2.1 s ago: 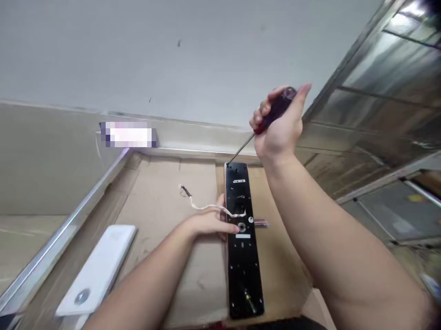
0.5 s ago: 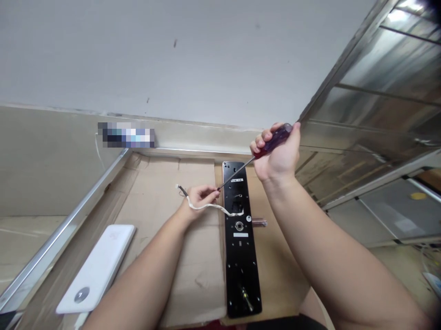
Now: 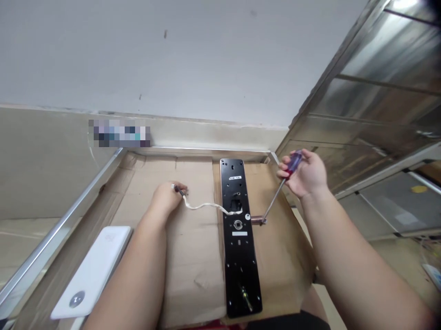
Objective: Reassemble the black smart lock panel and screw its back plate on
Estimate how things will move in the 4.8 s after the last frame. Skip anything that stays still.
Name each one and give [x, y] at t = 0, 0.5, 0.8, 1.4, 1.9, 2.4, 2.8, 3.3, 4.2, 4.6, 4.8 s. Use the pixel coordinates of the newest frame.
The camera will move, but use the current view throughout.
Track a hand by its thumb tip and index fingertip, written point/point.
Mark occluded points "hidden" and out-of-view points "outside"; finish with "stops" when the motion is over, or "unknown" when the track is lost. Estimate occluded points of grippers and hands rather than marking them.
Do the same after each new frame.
screwdriver with purple and red handle: [283, 182] [265, 200] [263, 202] [262, 207] [273, 226] stops
black lock back plate: [239, 232] [239, 232] [239, 232] [239, 232] [239, 232] [239, 232] [241, 227] [238, 233] [213, 214] [199, 211] [179, 209]
white connector cable: [205, 204] [205, 204] [205, 204] [205, 204] [205, 204] [205, 204] [205, 204] [205, 204] [195, 185] [227, 183] [258, 151]
left hand: [185, 192]/[186, 191] [190, 194]/[192, 194] [195, 190]/[197, 190] [196, 189]/[198, 187] [197, 189]/[198, 185] [220, 192]/[218, 185] [223, 193]/[219, 182] [220, 202]/[224, 194] [210, 197]/[213, 178] [196, 191]/[199, 171] [179, 180]/[181, 163]
right hand: [300, 150]/[296, 155] [256, 178]/[262, 167] [252, 181]/[255, 173] [250, 189]/[251, 182] [246, 190]/[245, 180] [236, 197]/[235, 195] [240, 193]/[238, 191] [241, 187]/[239, 187] [232, 205]/[228, 199] [245, 197]/[243, 197] [260, 179]/[261, 180]

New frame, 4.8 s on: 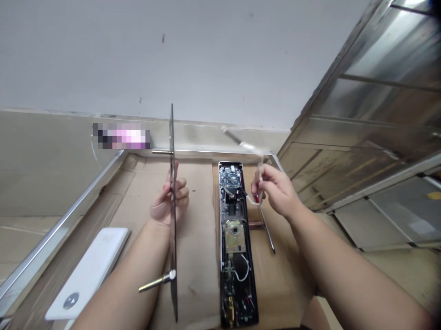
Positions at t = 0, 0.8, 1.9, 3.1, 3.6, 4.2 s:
black lock back plate: [173, 213] [189, 218] [193, 218] [191, 231] stops
white connector cable: [256, 154] [278, 148] [249, 153] [248, 164] stops
left hand: [174, 183]/[178, 165] [191, 199]/[191, 189] [190, 198]/[185, 188] [226, 209]/[222, 185] stops
right hand: [258, 183]/[259, 184] [261, 166]/[262, 168] [253, 181]/[256, 184] [247, 185]/[245, 184] [247, 183]/[249, 183] [247, 184]/[245, 184]

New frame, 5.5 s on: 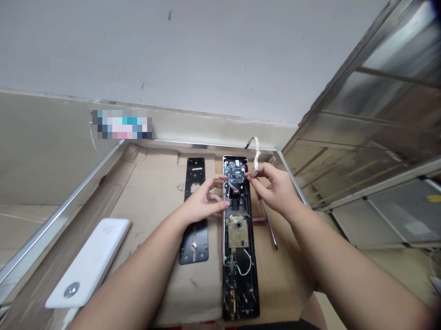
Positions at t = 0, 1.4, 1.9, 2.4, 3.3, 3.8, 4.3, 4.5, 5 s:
white connector cable: [258, 153] [253, 168] [253, 168] [280, 170] [222, 184] [207, 186] [207, 199] [202, 203] [200, 213]
left hand: [229, 204]/[227, 179] [229, 206]/[226, 180] [229, 206]/[226, 179] [228, 204]/[225, 178] [217, 197]/[229, 190] [208, 181]/[205, 166] [210, 188]/[211, 178] [207, 191]/[209, 186] [206, 199]/[208, 194]
right hand: [252, 179]/[251, 178] [247, 182]/[245, 184] [248, 182]/[245, 183] [253, 181]/[254, 177] [242, 231]/[236, 231] [234, 234]/[213, 218] [246, 204]/[238, 199] [251, 203]/[247, 200] [243, 231]/[244, 227]

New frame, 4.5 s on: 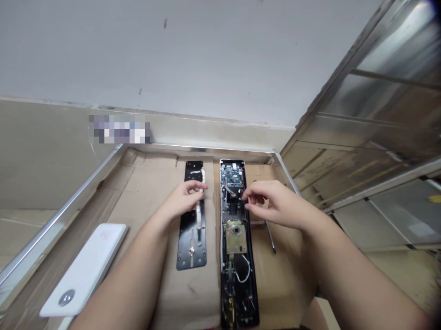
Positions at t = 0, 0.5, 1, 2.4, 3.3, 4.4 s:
white connector cable: [200, 207] [211, 200] stops
square brass cover plate: [236, 237] [234, 241] [236, 230] [228, 206] [186, 207] [198, 215]
left hand: [205, 195]/[207, 189] [204, 202]/[206, 197] [211, 192]/[210, 190] [184, 195]/[181, 186] [186, 202]/[185, 197] [196, 197]/[196, 197]
right hand: [248, 207]/[245, 204] [241, 235]/[242, 231] [246, 225]/[245, 223] [237, 204]/[238, 199] [240, 194]/[238, 193] [253, 177]/[254, 178]

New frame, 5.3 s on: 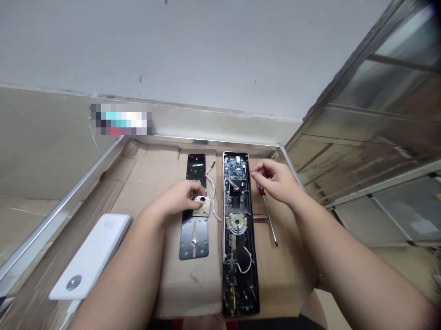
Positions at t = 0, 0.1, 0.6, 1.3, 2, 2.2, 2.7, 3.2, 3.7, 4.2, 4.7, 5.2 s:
square brass cover plate: [201, 206] [202, 202] [236, 212] [199, 206] [200, 207] [200, 207] [200, 208] [200, 208] [199, 209] [199, 207] [200, 192] [219, 204]
small round metal hub: hidden hidden [183, 186] [183, 181] [183, 177] [209, 183] [233, 202] [238, 220] hidden hidden hidden hidden
left hand: [201, 205]/[204, 199] [202, 202]/[205, 196] [231, 211]/[232, 203] [197, 204]/[200, 198] [187, 180]/[183, 177] [210, 189]/[207, 183] [233, 213]/[226, 197] [204, 198]/[202, 193] [198, 209]/[199, 199] [198, 205]/[198, 199] [201, 190]/[200, 185] [223, 203]/[217, 188]
right hand: [252, 174]/[254, 176] [252, 174]/[253, 175] [250, 176]/[251, 177] [250, 177]/[252, 178] [251, 176]/[252, 177] [249, 180]/[248, 181] [238, 210]/[227, 203] [247, 216]/[238, 221] [246, 225]/[239, 228] [248, 224]/[238, 232] [247, 226]/[238, 228] [237, 209]/[234, 200]

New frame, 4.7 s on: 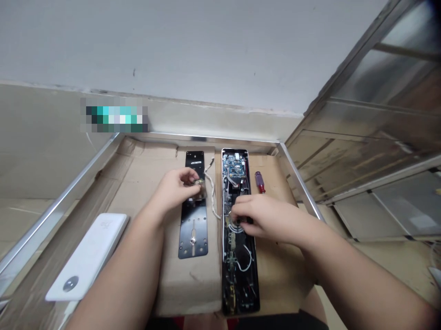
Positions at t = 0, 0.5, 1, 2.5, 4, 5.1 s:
square brass cover plate: [198, 191] [218, 202] [232, 219] [236, 233] stops
left hand: [199, 188]/[198, 183] [222, 201]/[216, 186] [229, 214]/[229, 195] [221, 193]/[219, 188] [195, 176]/[196, 171] [194, 173]/[194, 173]
right hand: [246, 224]/[237, 227] [236, 208]/[233, 198] [235, 212]/[232, 203] [239, 224]/[240, 224] [238, 226]/[235, 217] [243, 227]/[237, 217]

